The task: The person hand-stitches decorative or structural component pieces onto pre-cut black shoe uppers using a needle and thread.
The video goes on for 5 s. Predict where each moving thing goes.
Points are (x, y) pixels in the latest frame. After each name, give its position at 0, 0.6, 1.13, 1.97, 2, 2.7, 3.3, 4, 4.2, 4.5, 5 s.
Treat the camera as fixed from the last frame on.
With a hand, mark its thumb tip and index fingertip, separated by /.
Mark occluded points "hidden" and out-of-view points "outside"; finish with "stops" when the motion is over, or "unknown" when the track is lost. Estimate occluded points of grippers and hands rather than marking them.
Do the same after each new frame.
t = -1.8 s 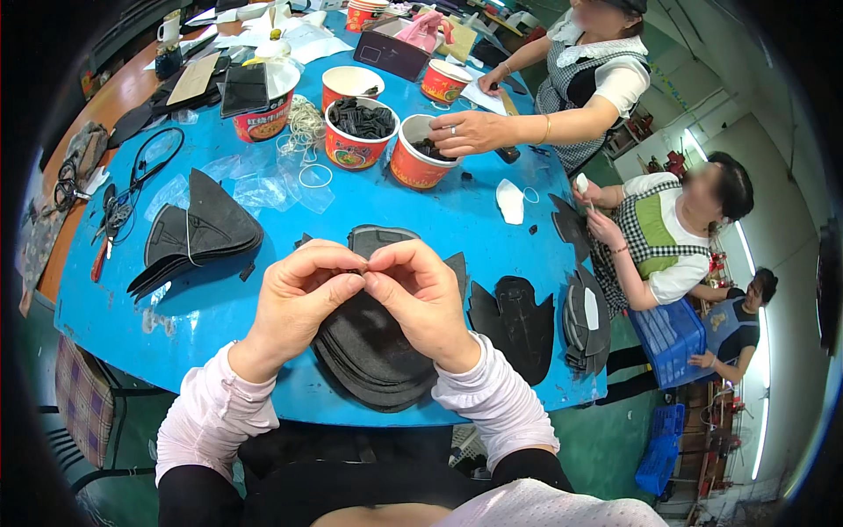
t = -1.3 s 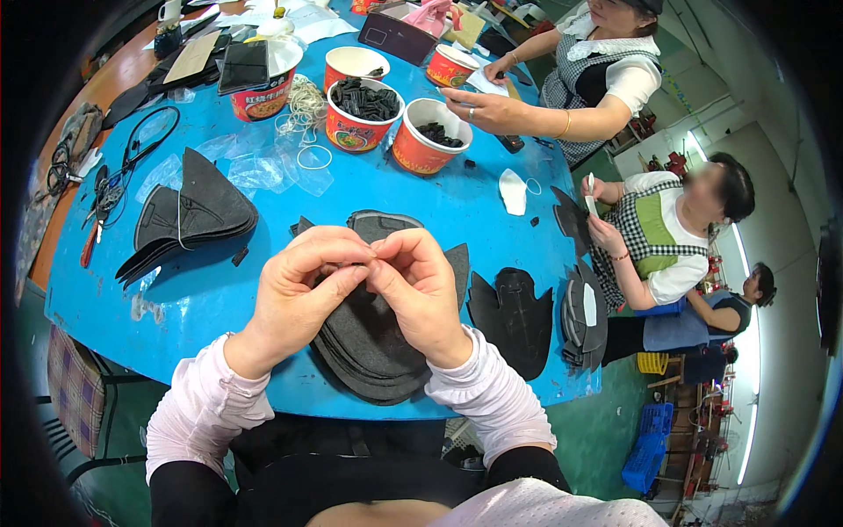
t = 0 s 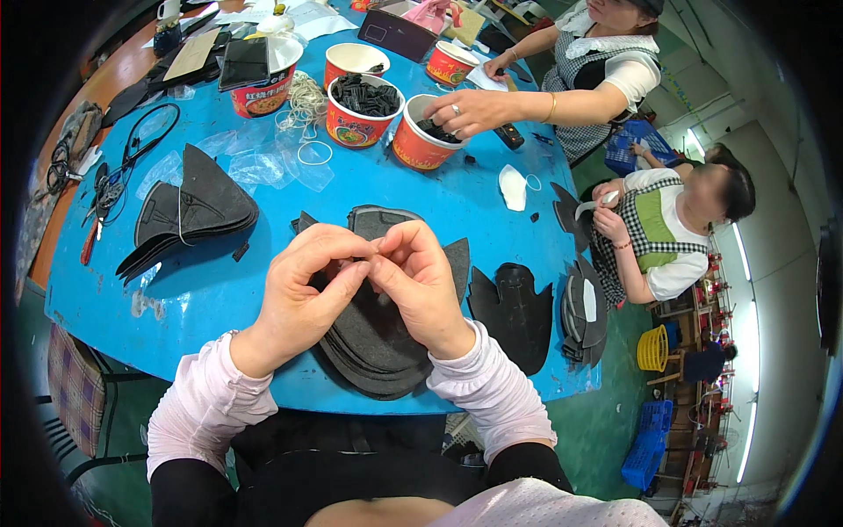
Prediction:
right hand: (372, 258)/(384, 243) (371, 258)/(384, 245) (372, 257)/(384, 242) (375, 256)/(387, 238) (375, 256)/(386, 240) (413, 241)/(439, 221) (438, 257)/(461, 245) (433, 276)/(452, 262) (426, 279)/(445, 265) (428, 273)/(443, 263) (421, 293)/(415, 282)

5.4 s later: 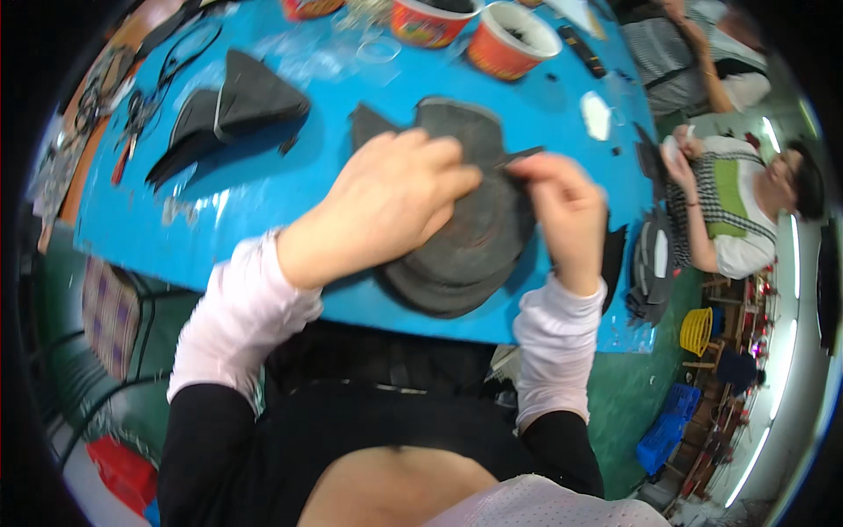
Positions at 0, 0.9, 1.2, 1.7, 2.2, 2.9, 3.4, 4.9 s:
left hand: (438, 196)/(473, 179) (446, 151)/(456, 129) (437, 151)/(442, 132) (423, 190)/(436, 177) (423, 191)/(438, 177) (417, 205)/(439, 182) (411, 204)/(434, 183) (307, 122)/(331, 104)
right hand: (534, 182)/(521, 166) (468, 145)/(485, 124) (502, 167)/(521, 144) (484, 176)/(500, 154) (472, 179)/(484, 155) (472, 180)/(481, 163) (469, 174)/(476, 157) (567, 161)/(564, 152)

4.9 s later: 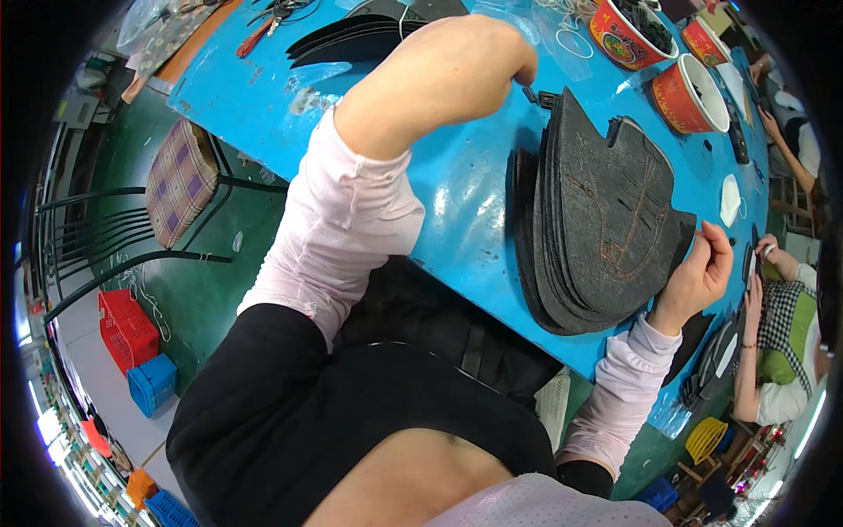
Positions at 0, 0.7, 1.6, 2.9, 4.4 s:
bunch of small black strips: (532, 95) (593, 43) (654, 237) hidden (628, 149)
left hand: (496, 73)/(524, 67) (586, 47)/(595, 36) (655, 235)/(665, 231) (603, 198)/(639, 194) (628, 167)/(655, 150)
right hand: (702, 232)/(704, 223) (696, 227)/(697, 219) (658, 250)/(684, 246) (654, 222)/(665, 221) (666, 190)/(678, 184)

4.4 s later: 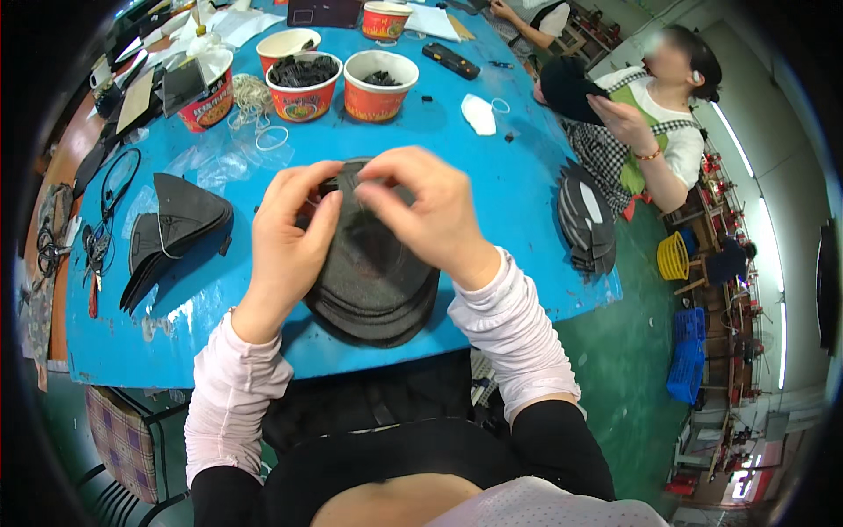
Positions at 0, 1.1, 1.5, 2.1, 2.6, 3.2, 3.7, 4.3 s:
bunch of small black strips: (324, 192) (303, 220) (288, 206) hidden hidden hidden hidden (302, 186)
left hand: (337, 202)/(341, 172) (313, 231)/(307, 205) (303, 206)/(308, 176) (324, 230)/(343, 203) (344, 232)/(362, 207) (347, 230)/(362, 203) (343, 231)/(361, 204) (315, 196)/(309, 165)
right hand: (369, 188)/(372, 174) (325, 223)/(330, 203) (385, 167)/(395, 154) (397, 194)/(410, 181) (395, 198)/(402, 188) (415, 199)/(398, 198) (418, 191)/(393, 189) (326, 185)/(324, 167)

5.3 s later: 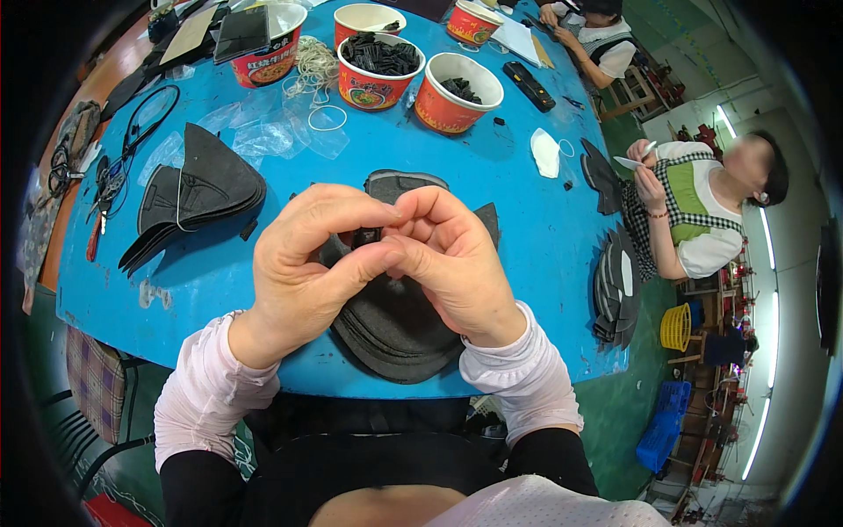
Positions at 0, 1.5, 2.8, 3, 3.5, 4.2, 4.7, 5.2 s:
bunch of small black strips: (365, 237) hidden (411, 227) (418, 233) (366, 221) hidden hidden hidden
left hand: (392, 253)/(388, 214) (354, 244)/(373, 228) (426, 243)/(426, 214) (433, 252)/(435, 224) (373, 227)/(381, 208) (369, 243)/(375, 233) (371, 259)/(371, 251) (371, 261)/(372, 251)
right hand: (391, 240)/(396, 212) (427, 228)/(442, 222) (439, 247)/(452, 208) (434, 261)/(448, 229) (450, 227)/(470, 212) (431, 229)/(423, 222) (450, 235)/(437, 220) (442, 247)/(422, 237)

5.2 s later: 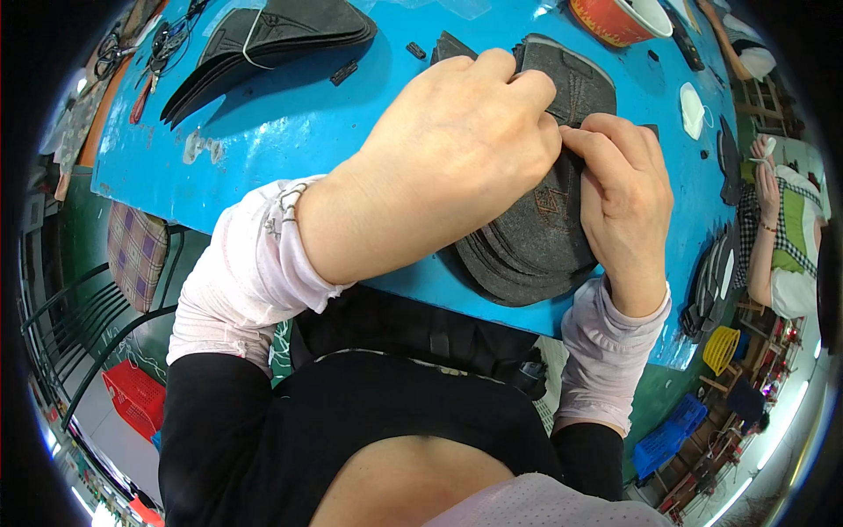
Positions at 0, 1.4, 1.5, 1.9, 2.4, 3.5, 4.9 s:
dark denim shoe upper: (553, 171) (553, 171) (553, 171) (556, 146) (586, 157) (687, 233) (687, 233)
bunch of small black strips: hidden hidden hidden (502, 12) (480, 25) (574, 77) (548, 131)
left hand: (511, 140)/(516, 128) (496, 160)/(530, 136) (499, 152)/(534, 132) (529, 33)/(540, 0) (512, 27)/(521, 5) (572, 103)/(589, 72) (563, 160)/(588, 118)
right hand: (591, 156)/(573, 135) (590, 158)/(569, 143) (601, 153)/(585, 138) (610, 151)/(649, 146) (688, 177)/(704, 161) (583, 128)/(597, 103) (573, 148)/(595, 120)

